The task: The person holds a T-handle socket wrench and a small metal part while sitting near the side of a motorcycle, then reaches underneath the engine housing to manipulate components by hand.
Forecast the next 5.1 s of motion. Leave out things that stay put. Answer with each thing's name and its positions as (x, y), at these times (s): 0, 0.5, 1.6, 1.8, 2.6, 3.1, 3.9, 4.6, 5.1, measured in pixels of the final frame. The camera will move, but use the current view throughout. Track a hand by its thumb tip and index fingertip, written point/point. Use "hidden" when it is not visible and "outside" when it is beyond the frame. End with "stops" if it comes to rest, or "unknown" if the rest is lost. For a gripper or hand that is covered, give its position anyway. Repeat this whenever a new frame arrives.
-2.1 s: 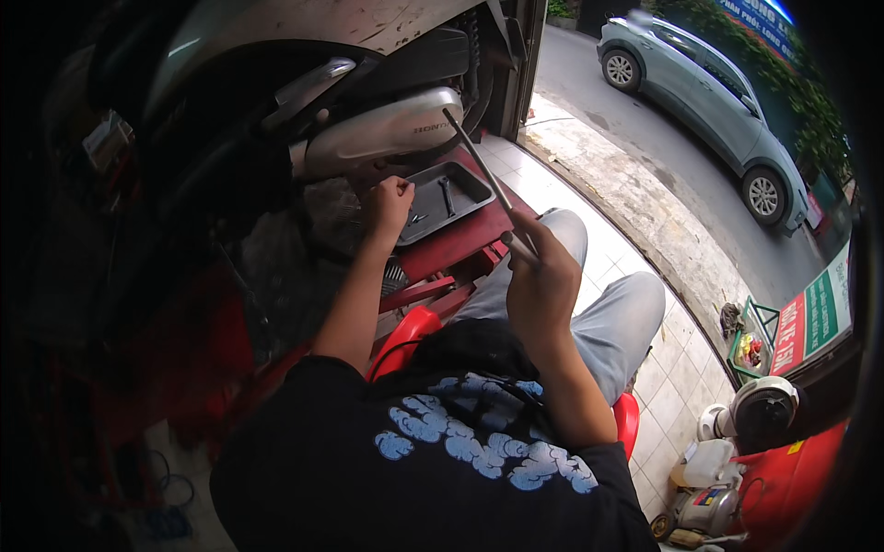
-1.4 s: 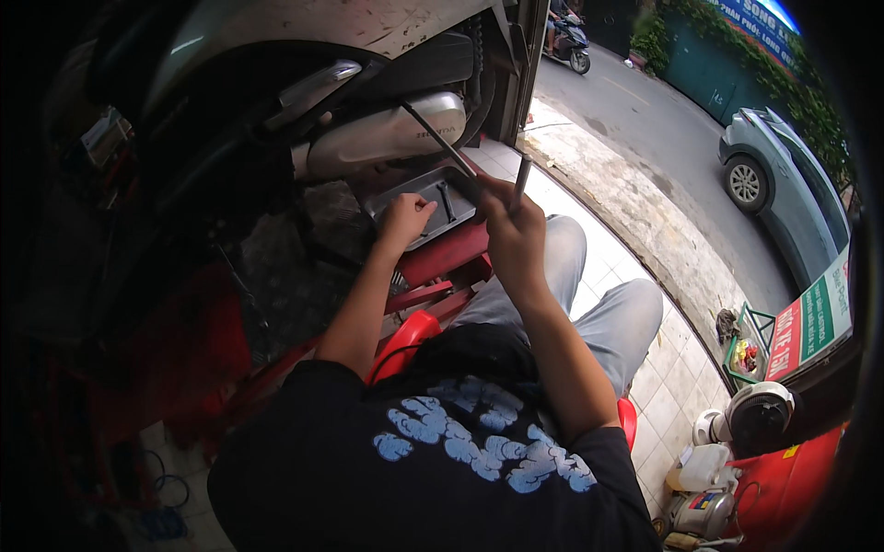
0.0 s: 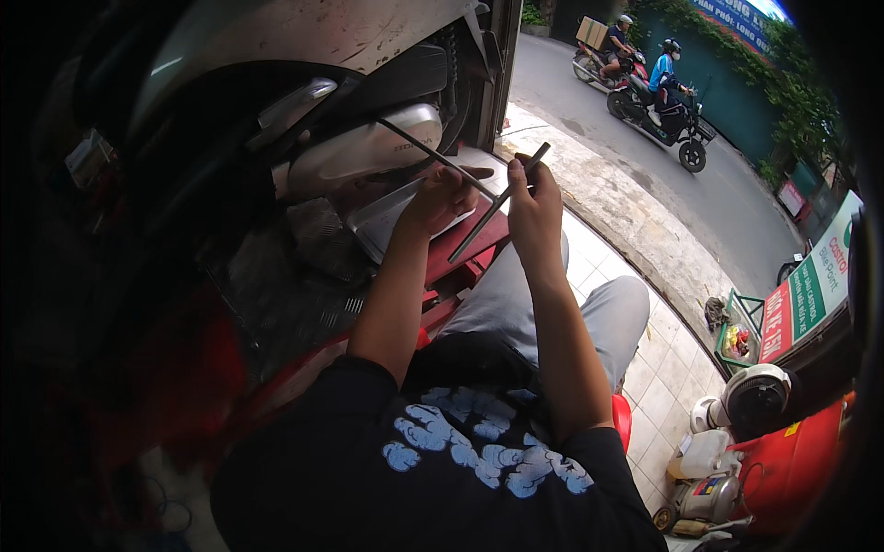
left hand: (454, 169)/(488, 172) (464, 144)/(491, 152) (475, 172)/(481, 186) (472, 185)/(470, 197) (453, 162)/(484, 160) (450, 162)/(485, 159) (447, 161)/(482, 157) (433, 158)/(465, 154) (428, 155)/(462, 148)
right hand: (513, 163)/(519, 158) (513, 135)/(522, 134) (469, 179)/(481, 158) (463, 217)/(464, 191) (496, 229)/(508, 191) (481, 248)/(482, 220) (521, 206)/(525, 161) (469, 240)/(486, 182) (509, 224)/(525, 195)

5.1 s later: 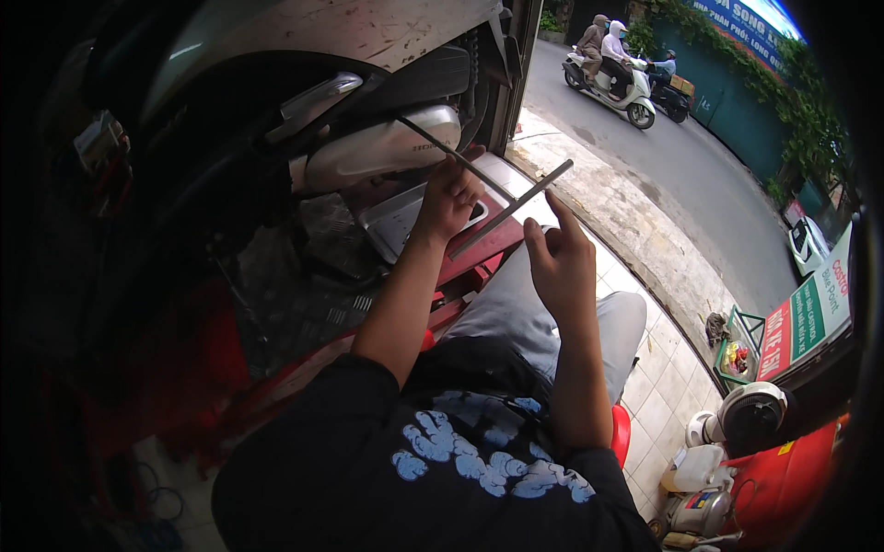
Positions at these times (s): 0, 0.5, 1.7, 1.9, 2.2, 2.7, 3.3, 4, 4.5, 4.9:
T-handle socket wrench: (483, 178) (482, 182) (480, 186) (457, 183) (483, 177) (483, 183) (484, 186) (481, 190) (488, 185) (479, 185)
left hand: (448, 155)/(482, 150) (462, 171)/(490, 168) (449, 166)/(475, 162) (450, 163)/(472, 161) (444, 168)/(473, 173) (448, 159)/(474, 165) (438, 155)/(467, 157) (454, 170)/(482, 170) (454, 166)/(480, 164) (448, 165)/(477, 168)
right hand: (528, 230)/(544, 202) (502, 225)/(521, 186) (477, 244)/(492, 209) (474, 221)/(479, 209) (499, 203)/(500, 190) (501, 247)/(502, 221) (504, 226)/(509, 208) (495, 261)/(480, 216) (513, 230)/(514, 197) (503, 235)/(496, 190)

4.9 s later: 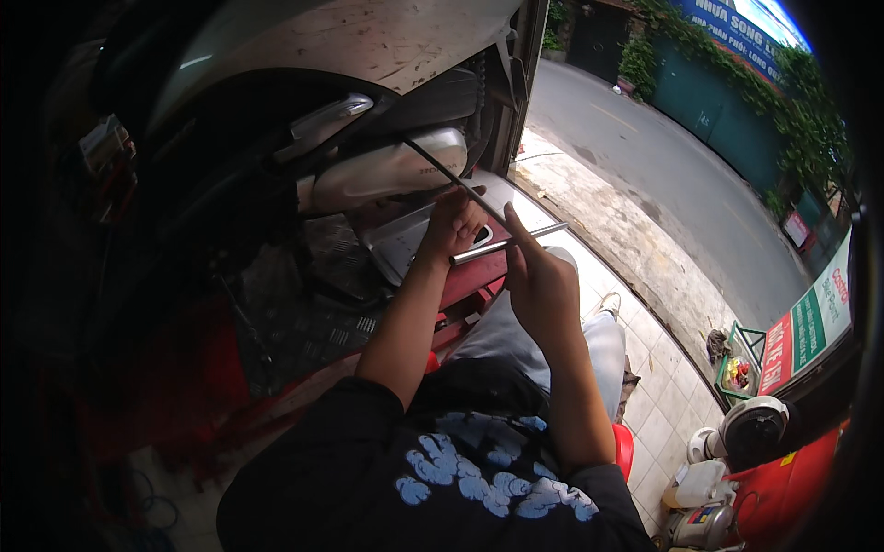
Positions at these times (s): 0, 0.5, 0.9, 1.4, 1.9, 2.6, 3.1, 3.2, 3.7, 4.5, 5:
left hand: (455, 188)/(484, 191) (460, 186)/(484, 184) (452, 185)/(476, 185) (453, 182)/(479, 179) (458, 189)/(477, 192) (469, 192)/(491, 192) (460, 185)/(476, 193) (458, 183)/(475, 189) (450, 182)/(468, 180) (441, 180)/(465, 177) (455, 188)/(474, 205)
right hand: (510, 260)/(504, 214) (523, 266)/(528, 223) (508, 260)/(531, 206) (517, 262)/(517, 264) (519, 248)/(518, 237) (529, 275)/(522, 265) (504, 280)/(509, 237) (500, 287)/(502, 259) (513, 271)/(521, 252) (520, 252)/(540, 241) (516, 253)/(502, 217)

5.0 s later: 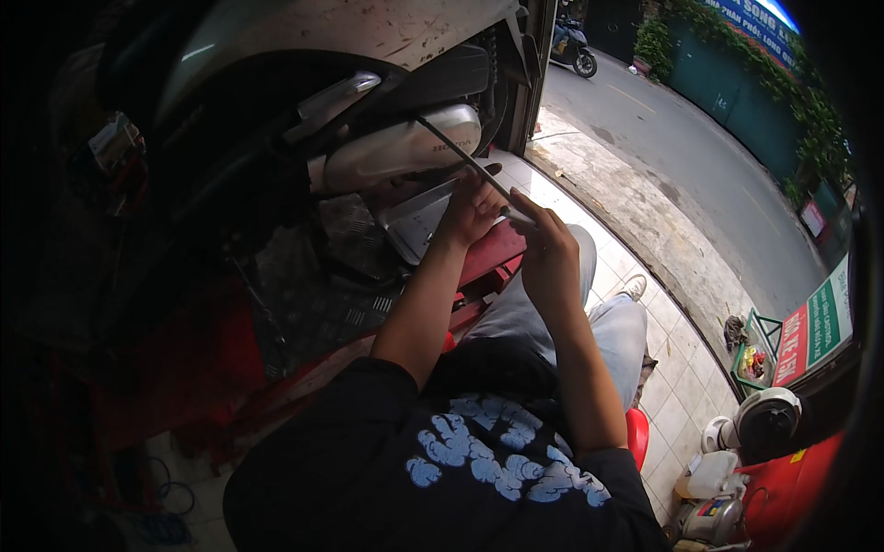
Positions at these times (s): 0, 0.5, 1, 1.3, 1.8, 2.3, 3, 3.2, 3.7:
T-handle socket wrench: (497, 188) (508, 194) (505, 193) (510, 192) (545, 204) (577, 199) (575, 200) (533, 224) (427, 243)
small dark bolt: hidden hidden hidden hidden hidden (407, 119) (442, 208) (430, 236) hidden
left hand: (468, 164)/(488, 180) (480, 172)/(510, 169) (472, 165)/(495, 158) (470, 162)/(498, 156) (504, 165)/(516, 173) (418, 117)/(411, 119) (447, 210)/(441, 208) (427, 238)/(421, 235) (415, 237)/(432, 236)
right hand: (532, 228)/(516, 192) (507, 270)/(502, 234) (524, 258)/(523, 219) (535, 238)/(525, 225) (572, 220)/(556, 206) (603, 225)/(587, 206) (598, 229)/(579, 211) (554, 242)/(534, 229) (455, 273)/(443, 253)

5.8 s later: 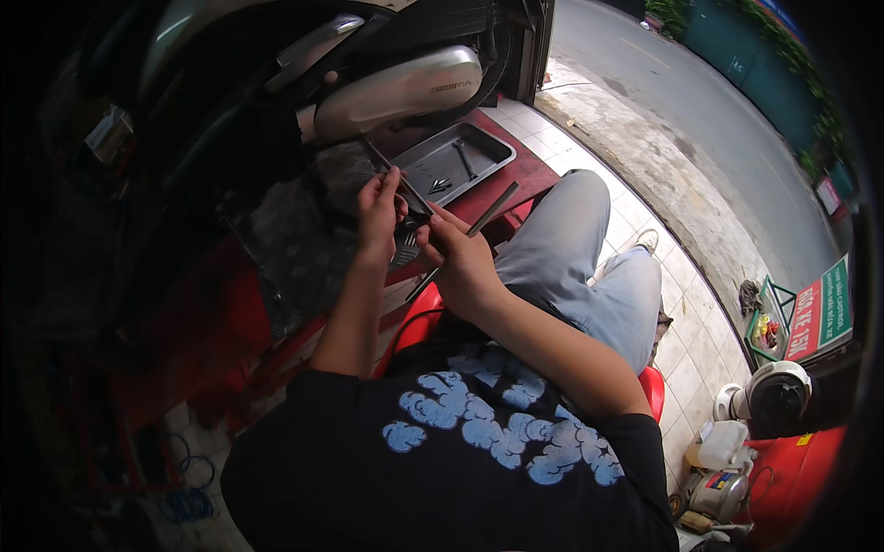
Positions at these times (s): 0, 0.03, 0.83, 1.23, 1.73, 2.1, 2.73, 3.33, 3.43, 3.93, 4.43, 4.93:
left hand: (392, 170)/(404, 178) (391, 171)/(404, 178) (387, 172)/(405, 178) (388, 173)/(406, 176) (392, 174)/(411, 177) (392, 175)/(410, 177) (395, 176)/(414, 174) (390, 180)/(405, 172) (391, 182)/(405, 174) (396, 183)/(410, 180) (390, 178)/(405, 177) (389, 188)/(402, 180)
right hand: (437, 216)/(420, 202) (435, 217)/(420, 202) (426, 223)/(416, 198) (428, 228)/(408, 219) (482, 193)/(448, 207) (478, 188)/(457, 237) (483, 190)/(470, 227) (433, 223)/(431, 240) (438, 226)/(432, 237) (460, 211)/(455, 247) (450, 210)/(447, 241) (420, 239)/(426, 261)

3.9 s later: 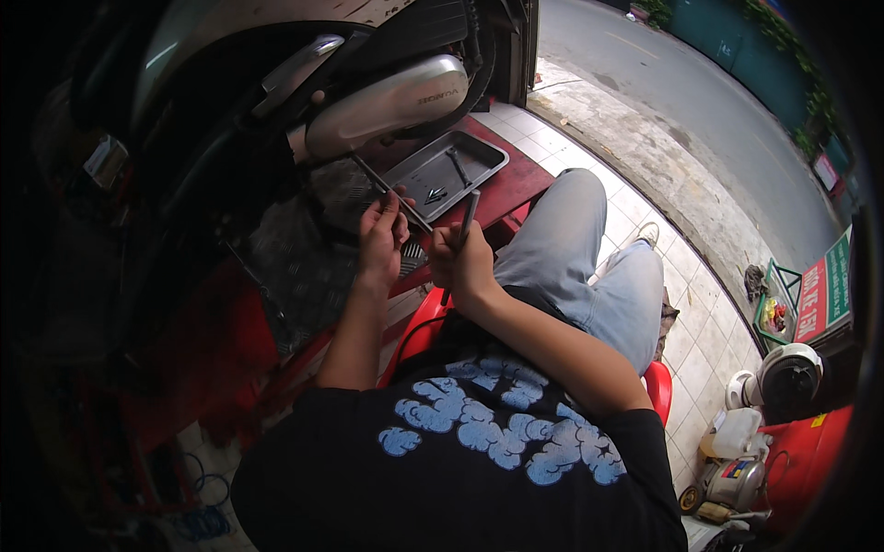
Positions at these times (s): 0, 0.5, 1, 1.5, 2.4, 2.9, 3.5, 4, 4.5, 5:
left hand: (390, 195)/(404, 191) (384, 191)/(399, 189) (384, 201)/(396, 192) (383, 202)/(395, 193) (385, 189)/(402, 190) (383, 190)/(399, 189) (395, 201)/(436, 207) (402, 197)/(444, 207) (408, 202)/(443, 198) (399, 200)/(436, 192)
right hand: (454, 219)/(451, 255) (443, 219)/(442, 250) (416, 249)/(424, 271) (415, 257)/(430, 275) (450, 221)/(451, 254) (452, 218)/(456, 248) (413, 260)/(428, 265) (427, 311)/(422, 286) (449, 314)/(430, 241) (456, 317)/(428, 261)

